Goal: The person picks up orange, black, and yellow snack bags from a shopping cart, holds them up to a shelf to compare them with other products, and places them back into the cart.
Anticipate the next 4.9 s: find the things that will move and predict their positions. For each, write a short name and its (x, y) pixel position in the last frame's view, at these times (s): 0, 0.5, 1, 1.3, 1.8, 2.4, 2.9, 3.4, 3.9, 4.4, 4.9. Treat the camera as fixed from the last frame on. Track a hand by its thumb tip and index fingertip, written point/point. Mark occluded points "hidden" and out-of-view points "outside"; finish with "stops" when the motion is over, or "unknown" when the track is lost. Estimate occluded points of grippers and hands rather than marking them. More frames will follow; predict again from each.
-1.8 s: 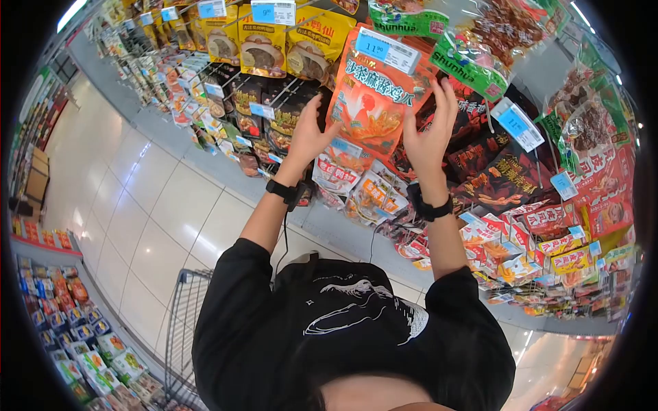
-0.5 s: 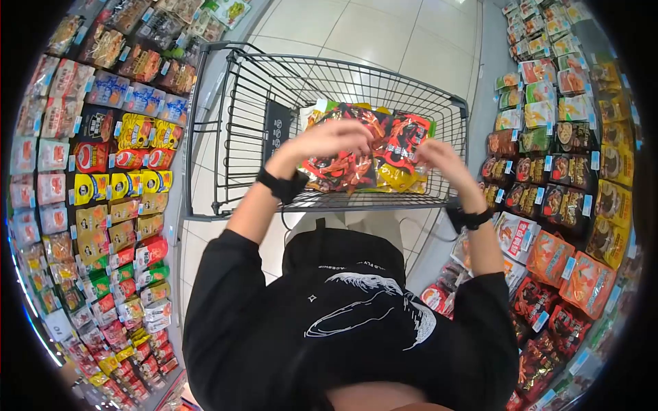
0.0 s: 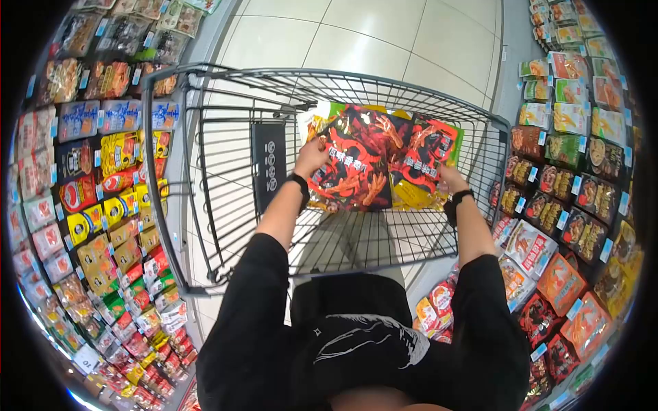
red and black snack bag: (347, 173) (353, 172) (369, 185) (397, 213) (476, 351) (512, 385) (532, 379) (548, 363) (550, 370) stops
red and black snack bag: (427, 152) (429, 153) (435, 155) (477, 187) (461, 353) hidden hidden hidden hidden hidden hidden
left hand: (327, 150)/(323, 148) (340, 164)/(327, 157) (364, 181)/(364, 177) (381, 217)/(386, 215) (472, 346)/(476, 344) (524, 383)/(526, 381) (547, 378)/(548, 380) (563, 365)/(564, 366) stops
right hand: (436, 164)/(435, 167) (424, 180)/(424, 179) (447, 166)/(449, 164) (494, 210)/(496, 204) (488, 362)/(494, 358) (507, 405)/(516, 402) (518, 390)/(522, 394) (539, 370)/(540, 374) (546, 386)/(544, 398) (545, 389)/(546, 394) (547, 385)/(547, 390)

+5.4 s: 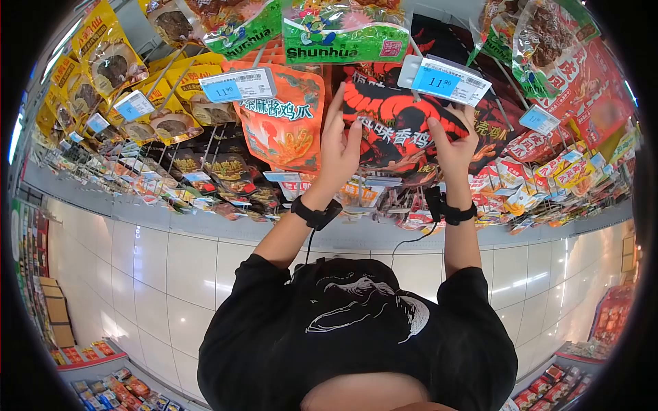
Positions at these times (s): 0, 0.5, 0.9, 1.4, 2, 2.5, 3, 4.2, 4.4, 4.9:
red and black snack bag: (399, 128) (399, 126) (389, 111) (376, 99) (384, 107) stops
dark maroon snack bag: (275, 374) (275, 374) (275, 374) (275, 374) (275, 374) (275, 374) (275, 374) (289, 379) (289, 391) (298, 388)
left hand: (358, 121)/(359, 106) (357, 122)/(360, 108) (367, 117)/(348, 92) (396, 147)/(400, 120) (360, 202)/(361, 188) (307, 390)/(309, 386) outside (288, 393)/(290, 397) (291, 399)/(292, 397) (306, 397)/(303, 395)
right hand: (430, 118)/(435, 108) (437, 112)/(439, 103) (427, 90)/(433, 77) (425, 79)/(450, 57) (425, 169)/(433, 142) (366, 310)/(355, 306) (295, 385)/(288, 384) (290, 366)/(288, 364) (273, 370)/(271, 369) (263, 368)/(260, 366)

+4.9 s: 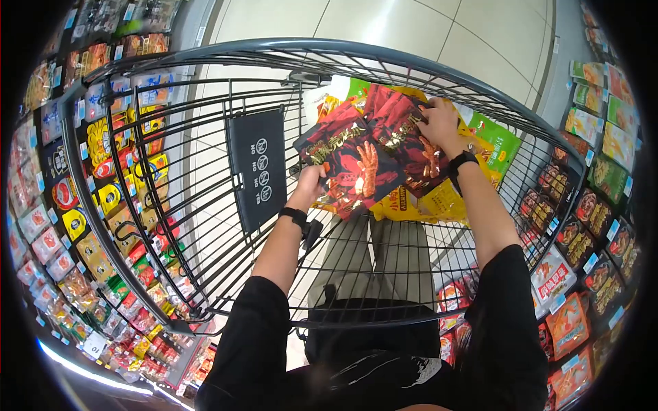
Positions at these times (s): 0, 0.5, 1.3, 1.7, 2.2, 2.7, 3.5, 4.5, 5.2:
dark maroon snack bag: (411, 139) (413, 156) outside outside outside outside (492, 391) (474, 393) (486, 390)
dark maroon snack bag: (347, 162) (350, 172) (461, 401) (457, 400) (444, 410) (495, 389) (518, 351) (496, 371) (496, 354)
dark maroon snack bag: hidden hidden hidden hidden (431, 389) (483, 362) hidden hidden hidden
left hand: (323, 175)/(328, 168) (335, 168)/(340, 167) outside/(463, 404) (464, 402)/(466, 397) outside/(455, 408) (502, 393)/(504, 385) (505, 357)/(501, 358) (490, 375)/(490, 370) (500, 356)/(500, 350)
right hand: (423, 123)/(424, 116) (425, 149)/(434, 150) outside outside outside outside (475, 387)/(476, 384) (467, 386)/(472, 381) (482, 388)/(486, 385)

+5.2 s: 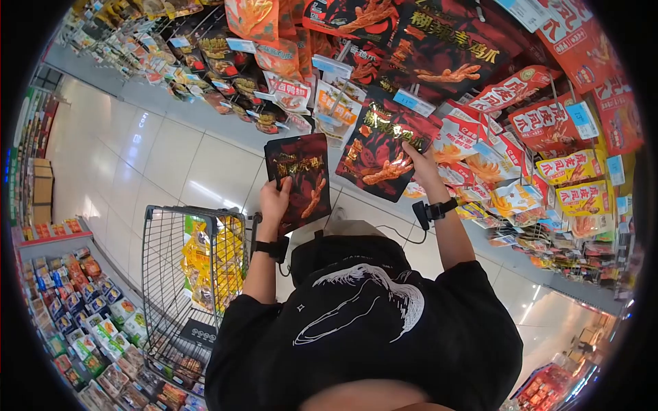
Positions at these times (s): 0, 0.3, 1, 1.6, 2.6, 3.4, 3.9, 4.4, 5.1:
dark maroon snack bag: (386, 146) (387, 148) (399, 128) (398, 109) (394, 109) hidden hidden hidden hidden
dark maroon snack bag: (300, 180) (302, 179) (293, 180) (295, 186) (359, 173) (390, 144) (394, 140) (398, 116) (391, 114)
left hand: (289, 180)/(285, 183) (292, 179)/(288, 182) (286, 182)/(282, 185) (288, 186)/(285, 188) (344, 171)/(342, 172) (315, 171)/(314, 169) (312, 169)/(313, 168) (303, 172)/(304, 170) (308, 172)/(310, 169)
right hand: (404, 144)/(405, 135) (405, 144)/(407, 136) (416, 118)/(418, 120) (414, 105)/(419, 102) (386, 163)/(385, 154) (410, 137)/(413, 129) (416, 124)/(418, 120) (424, 110)/(426, 106) (404, 131)/(411, 140)

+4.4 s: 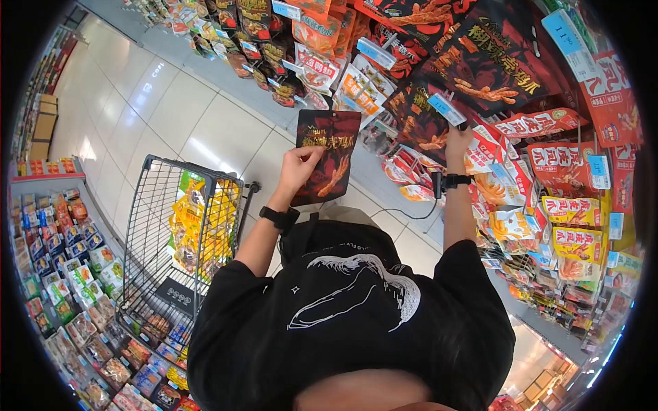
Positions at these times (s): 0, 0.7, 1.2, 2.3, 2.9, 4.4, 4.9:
dark maroon snack bag: (325, 156) (330, 157) (328, 159) (385, 159) (506, 92) (501, 69) (488, 67)
left hand: (321, 151)/(322, 149) (326, 151)/(328, 149) (323, 153)/(325, 153) (367, 160)/(372, 159) (472, 113)/(486, 83) (469, 83)/(474, 50) (395, 148)/(397, 118)
right hand: (449, 119)/(452, 116) (425, 134)/(430, 145) (394, 126)/(397, 121) (413, 156)/(413, 139) (532, 119)/(531, 109) (538, 73)/(535, 71) (484, 111)/(529, 117)

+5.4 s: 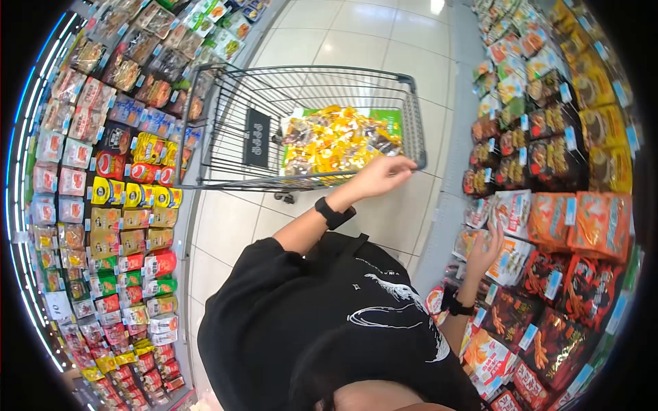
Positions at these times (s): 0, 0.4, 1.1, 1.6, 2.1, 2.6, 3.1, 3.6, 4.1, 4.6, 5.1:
wire shopping cart: (303, 128) (286, 111) (314, 110) (318, 112) (301, 111) (310, 98) (331, 70) (360, 37) (372, 13) outside outside
left hand: (410, 175)/(414, 168) (285, 165)/(282, 165) (293, 181)/(283, 171) (288, 183)/(279, 170) (288, 173)/(279, 157) (294, 157)/(286, 145) (314, 127)/(305, 118) (340, 86)/(329, 82) (358, 56)/(346, 53) (378, 31)/(367, 34) (380, 1)/(379, 4)
right hand: (482, 234)/(490, 225) (379, 163)/(383, 156) (371, 157)/(380, 168) (365, 164)/(376, 176) (369, 167)/(378, 182) (375, 161)/(383, 176) (391, 134)/(398, 148) (410, 97)/(416, 110) (421, 67)/(427, 79) (432, 50)/(435, 60) (438, 36)/(441, 41)

